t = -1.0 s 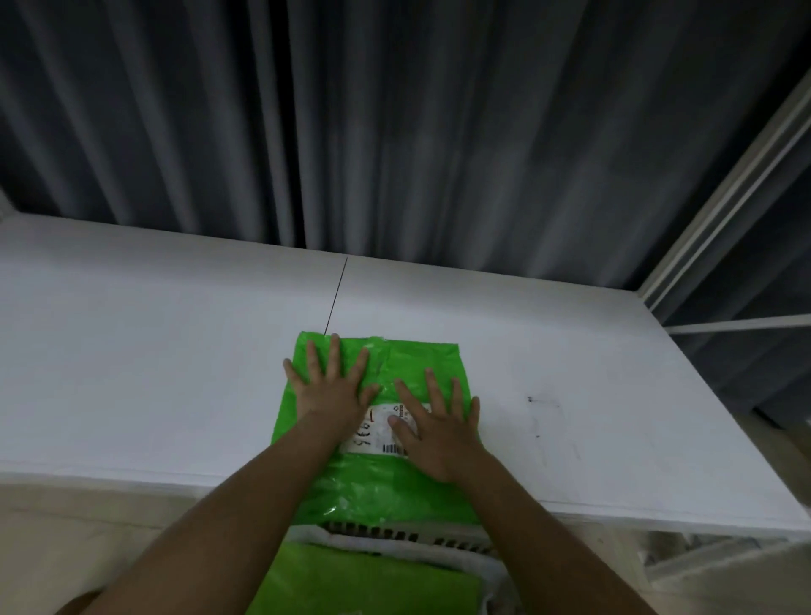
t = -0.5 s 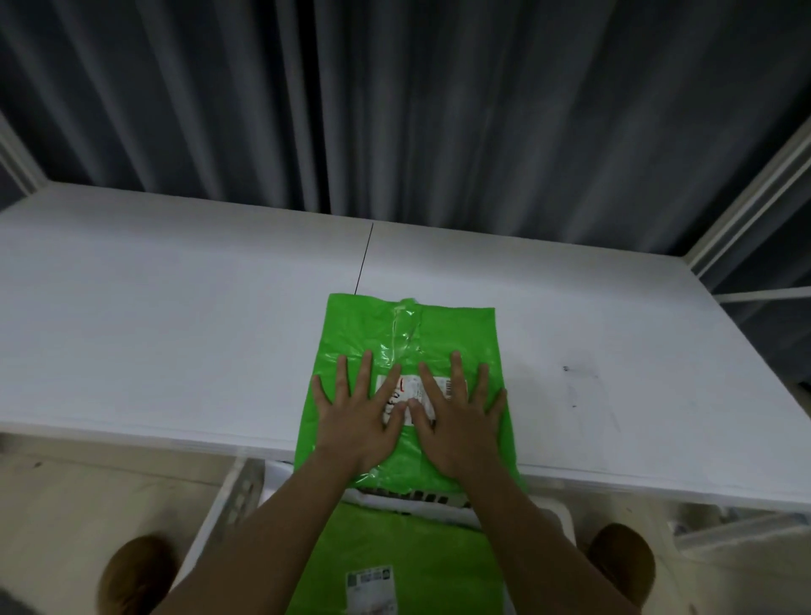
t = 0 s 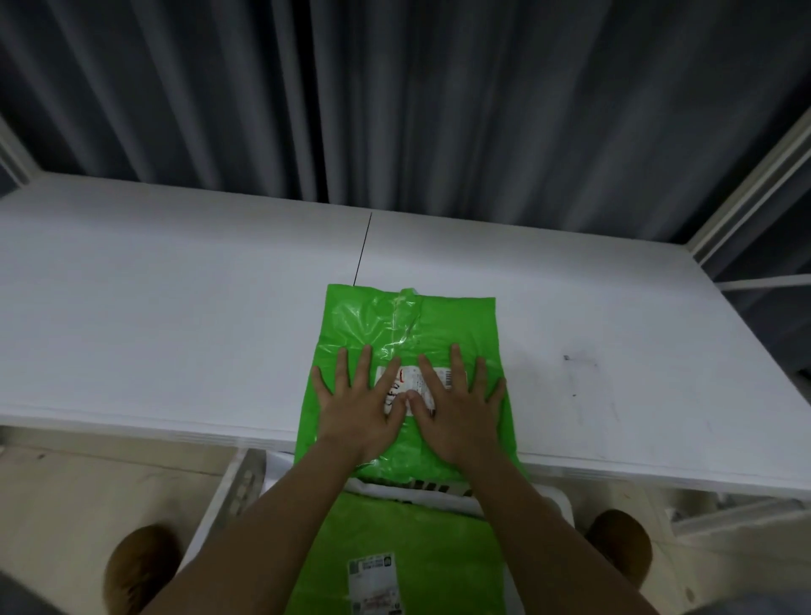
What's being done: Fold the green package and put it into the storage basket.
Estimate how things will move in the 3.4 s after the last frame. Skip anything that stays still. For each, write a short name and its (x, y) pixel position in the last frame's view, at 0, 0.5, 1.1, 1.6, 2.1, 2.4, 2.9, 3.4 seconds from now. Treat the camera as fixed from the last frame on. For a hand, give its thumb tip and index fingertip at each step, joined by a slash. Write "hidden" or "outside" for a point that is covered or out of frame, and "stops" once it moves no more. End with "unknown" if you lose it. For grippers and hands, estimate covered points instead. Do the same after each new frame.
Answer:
bright green plastic mailer package: (408, 384) (410, 422) (438, 501) (393, 511) (394, 586) (392, 613) outside outside
left hand: (407, 396)/(397, 349) (396, 421)/(377, 376) (334, 392)/(324, 366) (228, 414)/(229, 382) (317, 561)/(305, 470) (309, 572)/(301, 519) (304, 595)/(302, 539) (309, 575)/(309, 537)
right hand: (410, 393)/(422, 350) (490, 419)/(513, 371) (529, 444)/(517, 360) (538, 503)/(554, 459) (509, 568)/(495, 556) (490, 594)/(475, 586) outside/(469, 598) (469, 610)/(487, 582)

